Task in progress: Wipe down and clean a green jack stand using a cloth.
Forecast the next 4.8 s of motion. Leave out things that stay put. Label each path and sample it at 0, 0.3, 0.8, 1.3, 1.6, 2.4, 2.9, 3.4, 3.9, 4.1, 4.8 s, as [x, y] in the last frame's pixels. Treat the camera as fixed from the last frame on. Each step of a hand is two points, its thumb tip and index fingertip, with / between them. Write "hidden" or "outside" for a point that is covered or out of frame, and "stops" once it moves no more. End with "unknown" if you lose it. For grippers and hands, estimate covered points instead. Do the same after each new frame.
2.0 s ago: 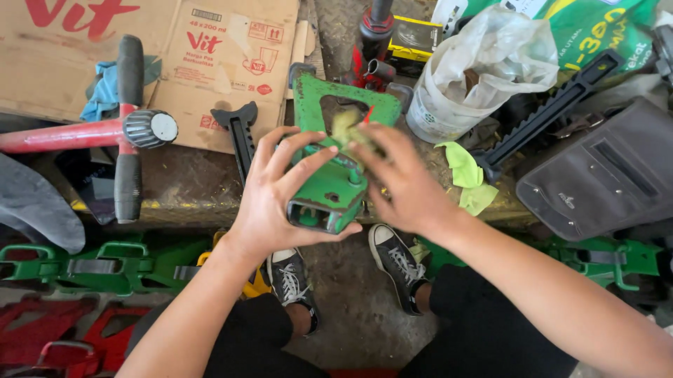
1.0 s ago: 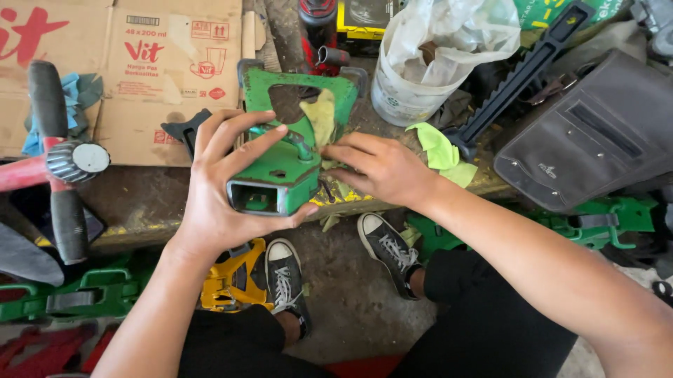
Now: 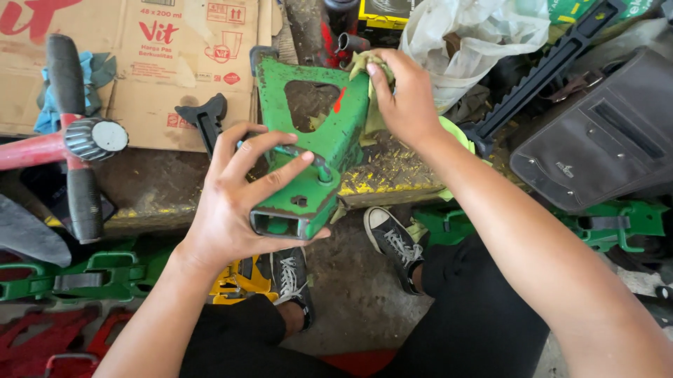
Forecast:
green jack stand: [311, 147] [304, 153] [306, 154] [305, 153] [306, 152] [308, 154] [307, 145] [306, 133] [311, 122] [314, 122] [303, 132]
dirty olive-yellow wiping cloth: [374, 84] [375, 77] [374, 71] [383, 119] [374, 151] [375, 157] [374, 157] [381, 133] [362, 155] [368, 163] [369, 149]
left hand: [318, 230]/[311, 159] [314, 237]/[312, 169] [310, 241]/[307, 173] [308, 240]/[307, 173] [309, 238]/[306, 171] [308, 240]/[309, 172] [312, 229]/[312, 157] [315, 210]/[313, 133] [320, 199]/[311, 116] [319, 199]/[314, 115] [318, 209]/[312, 126]
right hand: [371, 67]/[371, 54] [364, 60]/[371, 61] [384, 37]/[389, 78] [407, 81]/[396, 111] [373, 132]/[378, 129] [365, 142]/[374, 147] [379, 166]/[366, 140] [378, 150]/[383, 129] [367, 172]/[361, 151] [370, 178]/[370, 158] [373, 163]/[369, 137]

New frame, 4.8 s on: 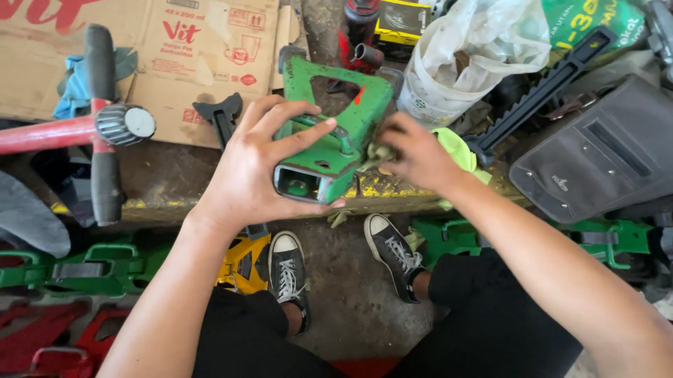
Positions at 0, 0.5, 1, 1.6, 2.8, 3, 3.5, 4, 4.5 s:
green jack stand: [326, 130] [332, 128] [336, 128] [328, 137] [329, 134] [333, 129] [332, 128] [332, 118] [324, 123]
dirty olive-yellow wiping cloth: [379, 154] [392, 109] [389, 73] [342, 124] [313, 139] [308, 134] [288, 148] [295, 137] [247, 101]
left hand: [335, 203]/[335, 125] [334, 204]/[337, 126] [332, 209]/[340, 130] [333, 217]/[335, 122] [319, 204]/[328, 119] [318, 190]/[319, 134] [303, 188]/[296, 124] [301, 182]/[270, 133] [217, 112]/[217, 96]
right hand: [381, 168]/[380, 143] [392, 114]/[398, 100] [399, 84]/[393, 65] [339, 138]/[341, 119] [299, 159]/[294, 102] [311, 151]/[303, 93] [309, 217]/[300, 143] [306, 170]/[306, 111] [346, 160]/[332, 107]

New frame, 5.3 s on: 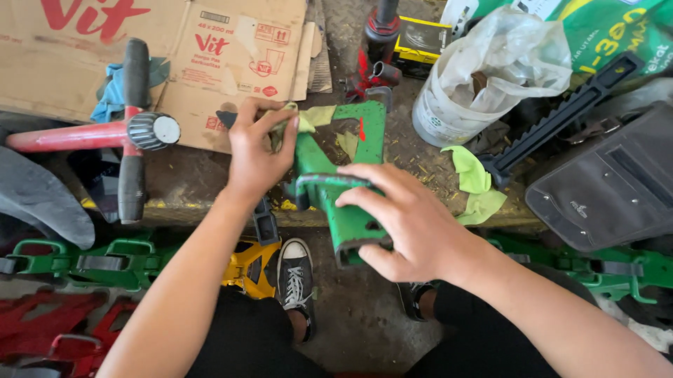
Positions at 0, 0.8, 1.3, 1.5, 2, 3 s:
green jack stand: [345, 176] [345, 179] [346, 182] [348, 180] [351, 185] [337, 154]
dirty olive-yellow wiping cloth: [303, 120] [321, 177] [323, 188] [317, 178] [341, 183] [287, 198]
left hand: [294, 120]/[294, 110] [296, 195]/[308, 186] [315, 196]/[322, 186] [328, 185]/[328, 169] [345, 276]/[351, 204] [343, 248]/[301, 203]
right hand: [366, 248]/[348, 205] [371, 254]/[346, 207] [369, 259]/[340, 190] [370, 254]/[340, 183] [365, 272]/[337, 207] [360, 188]/[341, 137]

